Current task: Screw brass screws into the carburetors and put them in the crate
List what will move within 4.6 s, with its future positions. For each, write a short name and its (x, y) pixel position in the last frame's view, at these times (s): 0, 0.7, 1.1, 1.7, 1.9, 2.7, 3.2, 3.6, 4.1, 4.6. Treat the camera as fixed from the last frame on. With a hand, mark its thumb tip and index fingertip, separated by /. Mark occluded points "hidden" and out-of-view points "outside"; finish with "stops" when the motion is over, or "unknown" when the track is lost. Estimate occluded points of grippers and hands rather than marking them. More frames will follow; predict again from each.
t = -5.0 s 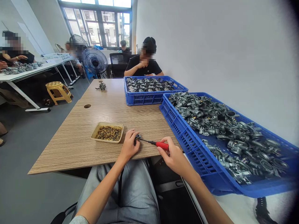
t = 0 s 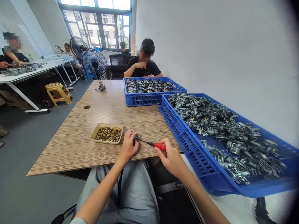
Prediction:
red-handled screwdriver: (155, 145) (155, 145) (156, 145) (162, 141) (164, 139) (154, 142) (148, 138) (144, 141) (139, 143) (138, 142)
grey metal carburetor: (136, 139) (136, 139) (136, 139) (136, 139) (135, 138) (137, 145) (135, 144) stops
left hand: (135, 140)/(139, 133) (135, 140)/(139, 133) (136, 140)/(139, 133) (137, 141)/(139, 132) (136, 140)/(136, 130) (140, 153)/(137, 139) (135, 151)/(135, 137) (135, 150)/(133, 134) stops
right hand: (157, 148)/(159, 146) (156, 149)/(158, 146) (157, 147)/(159, 147) (163, 141)/(165, 143) (165, 139)/(168, 141) (148, 141)/(153, 146) (142, 136)/(147, 141) (138, 139)/(143, 143) (134, 142)/(138, 145) (137, 143)/(138, 144)

